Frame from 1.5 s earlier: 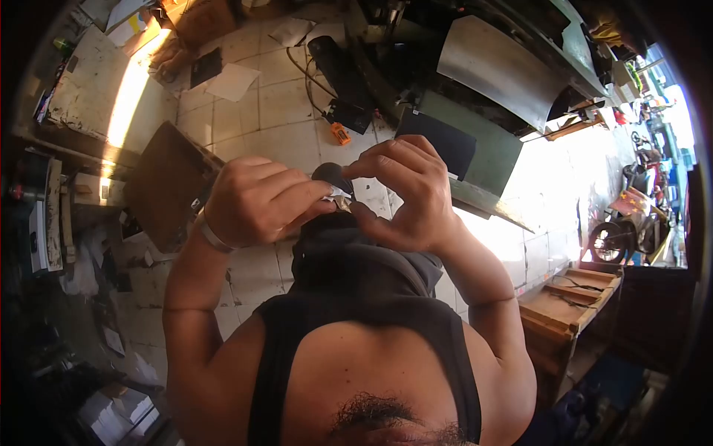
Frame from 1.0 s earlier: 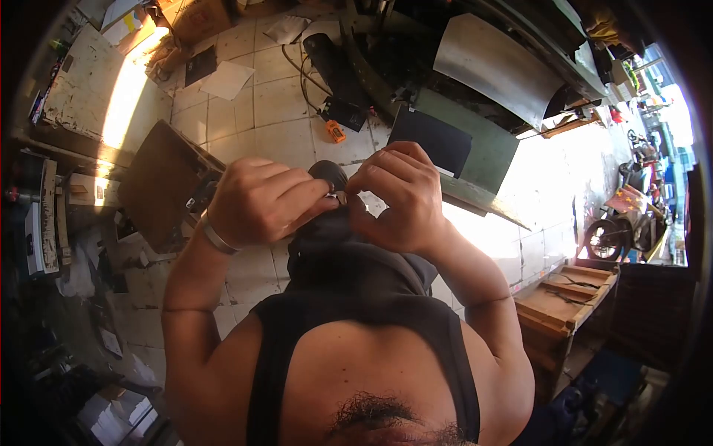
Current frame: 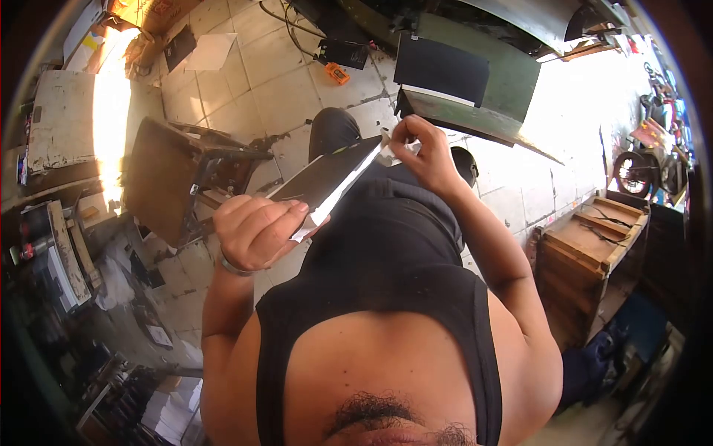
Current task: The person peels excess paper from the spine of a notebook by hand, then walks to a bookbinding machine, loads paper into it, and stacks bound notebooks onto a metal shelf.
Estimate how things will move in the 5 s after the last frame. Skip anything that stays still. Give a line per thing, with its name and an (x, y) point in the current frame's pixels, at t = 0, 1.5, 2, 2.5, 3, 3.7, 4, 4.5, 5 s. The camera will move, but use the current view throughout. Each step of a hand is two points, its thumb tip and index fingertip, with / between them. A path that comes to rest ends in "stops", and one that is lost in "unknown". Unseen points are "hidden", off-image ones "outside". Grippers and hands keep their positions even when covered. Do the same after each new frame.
black-covered notebook: (329, 184) (333, 200) (320, 200) (318, 187) (338, 192) stops
curled strip of torn white paper: (385, 143) (368, 191) (368, 187) (371, 169) (373, 153) (371, 161) (357, 167) (358, 175) (358, 177)
left hand: (317, 215)/(302, 206) (331, 221)/(321, 207) (307, 216)/(279, 199) (294, 219)/(263, 207) (309, 222)/(279, 208) (308, 210)/(279, 188) (328, 210)/(305, 188) (330, 214)/(310, 190) (329, 208)/(309, 187)
right hand: (392, 149)/(395, 141) (357, 219)/(365, 204) (377, 208)/(386, 195) (435, 171)/(437, 167) (393, 174)/(386, 156) (389, 187)/(384, 171) (377, 186)/(370, 180) (375, 189)/(369, 186) (378, 187)/(369, 180)

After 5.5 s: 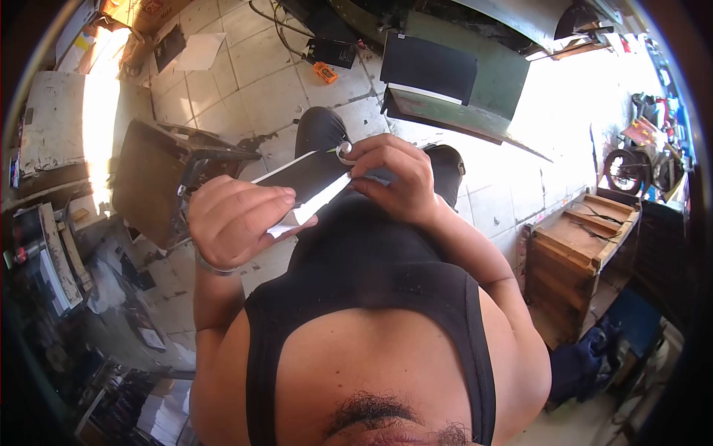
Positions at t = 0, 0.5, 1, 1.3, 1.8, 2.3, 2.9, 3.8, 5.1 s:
black-covered notebook: (312, 183) (309, 181) (313, 186) (312, 186) (310, 184) (328, 195) (328, 183) (337, 201) (310, 191)
curled strip of torn white paper: (344, 152) (344, 157) (348, 156) (346, 156) (348, 157) (339, 170) (338, 167) (338, 179) hidden
left hand: (307, 215)/(286, 199) (301, 216)/(302, 210) (315, 215)/(295, 199) (316, 215)/(289, 195) (311, 210)/(288, 194) (327, 208)/(313, 193) (327, 206)/(325, 189) (331, 211)/(324, 195) (285, 223)/(235, 201)
right hand: (352, 184)/(360, 171) (355, 182)/(362, 172) (357, 179)/(363, 171) (355, 181)/(361, 173) (351, 184)/(354, 174) (351, 190)/(351, 176) (355, 195)/(345, 173) (346, 210)/(345, 186) (363, 189)/(360, 164)

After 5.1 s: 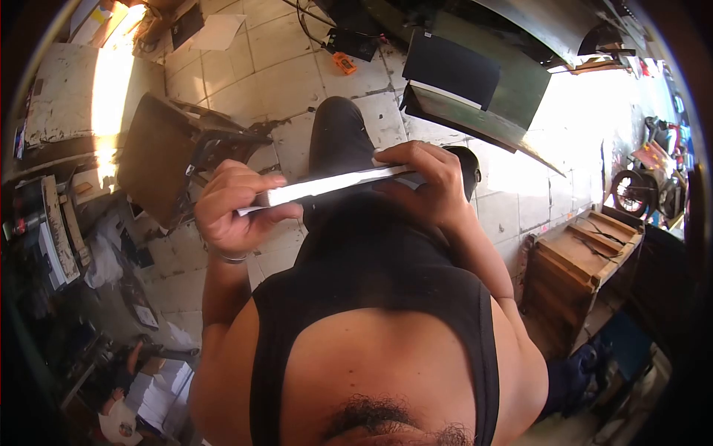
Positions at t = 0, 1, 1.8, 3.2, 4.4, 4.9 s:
black-covered notebook: (332, 183) (365, 176) (362, 177) (273, 113) (252, 103) (252, 101)
left hand: (304, 213)/(254, 186) (358, 200)/(352, 180) (345, 194)/(337, 183) (271, 137)/(309, 107) (253, 153)/(248, 113) (257, 156)/(248, 117)
right hand: (384, 185)/(384, 160) (385, 192)/(387, 171) (385, 191)/(392, 169) (384, 189)/(395, 147) (406, 166)/(407, 161) (410, 165)/(411, 164)

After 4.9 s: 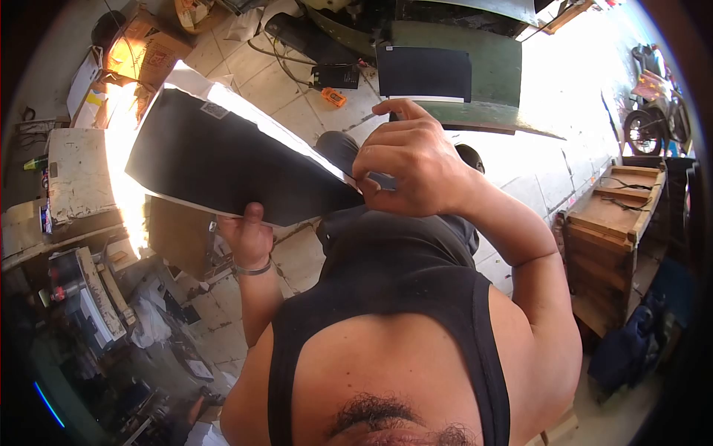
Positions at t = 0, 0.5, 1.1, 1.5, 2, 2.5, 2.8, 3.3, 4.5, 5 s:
black-covered notebook: (236, 159) (256, 161) (261, 155) (266, 157) (293, 158) (311, 163) (321, 168) (302, 160) (294, 160) (286, 169)
left hand: (251, 203)/(238, 173) (257, 203)/(251, 169) (260, 202)/(256, 171) (270, 203)/(259, 176) (284, 204)/(279, 176) (296, 201)/(296, 172) (300, 195)/(307, 177) (287, 198)/(297, 174) (287, 206)/(283, 175) (265, 211)/(256, 169)
right hand: (375, 178)/(371, 178) (371, 197)/(367, 190) (375, 197)/(370, 190) (380, 198)/(377, 194) (385, 214)/(387, 208) (397, 200)/(398, 195) (435, 127)/(438, 122) (388, 177)/(383, 166) (371, 173)/(372, 169) (372, 172)/(372, 168)

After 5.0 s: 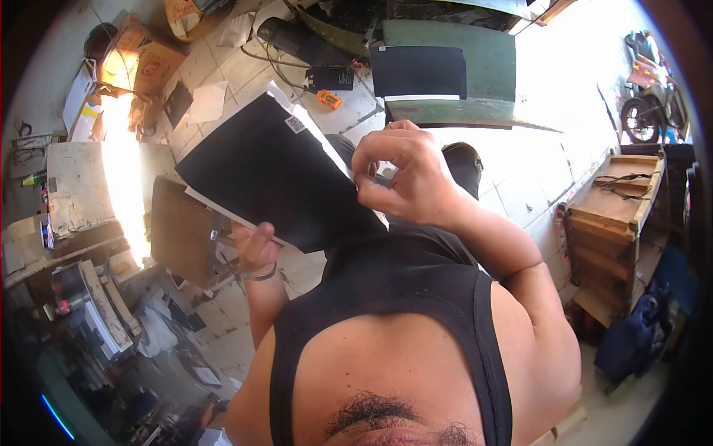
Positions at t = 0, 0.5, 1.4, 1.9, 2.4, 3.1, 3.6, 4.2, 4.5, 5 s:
black-covered notebook: (284, 176) (246, 217) (253, 208) (261, 187) (272, 176) (272, 168) (263, 168) (275, 164) (282, 169) (296, 169)
left hand: (265, 220)/(253, 178) (245, 246)/(215, 202) (248, 237)/(238, 192) (253, 218)/(245, 184) (262, 204)/(251, 177) (247, 189)/(252, 160) (233, 195)/(249, 160) (247, 190)/(260, 159) (255, 194)/(268, 163) (273, 192)/(275, 166)
right hand: (370, 177)/(370, 173) (388, 176)/(390, 179) (365, 183)/(362, 176) (370, 183)/(381, 176) (371, 173)/(373, 164) outside (347, 223)/(346, 165) (381, 192)/(371, 182) (383, 192)/(375, 183) (385, 199)/(378, 194)

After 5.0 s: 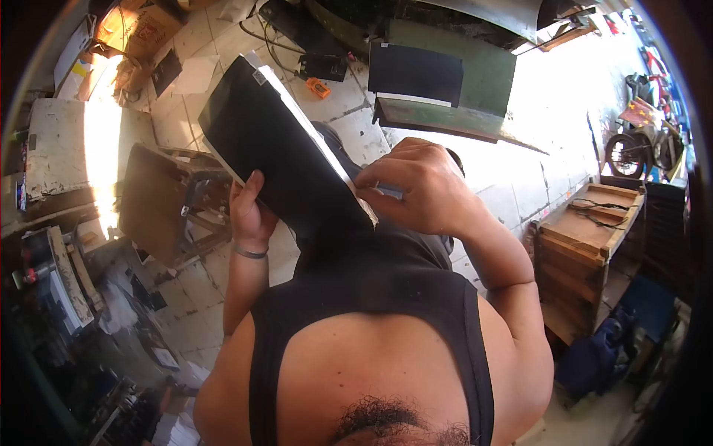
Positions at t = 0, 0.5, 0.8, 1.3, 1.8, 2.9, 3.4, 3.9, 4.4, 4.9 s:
black-covered notebook: (284, 151) (293, 158) (295, 156) (315, 151) (305, 147) (353, 200) (342, 204) (338, 189) (336, 189) (346, 189)
left hand: (255, 172)/(260, 145) (269, 173)/(270, 148) (266, 171)/(269, 144) (285, 158)/(297, 143) (267, 154)/(293, 130) (336, 197)/(337, 190) (328, 200)/(330, 194) (328, 202)/(361, 186) (333, 200)/(376, 183) (276, 191)/(270, 184)
right hand: (373, 193)/(367, 186) (369, 201)/(365, 196) (372, 197)/(370, 194) (382, 201)/(382, 195) (365, 205)/(366, 170) (368, 210)/(368, 189) (360, 217)/(359, 196) (364, 199)/(365, 173) (362, 207)/(367, 181) (390, 201)/(392, 179)

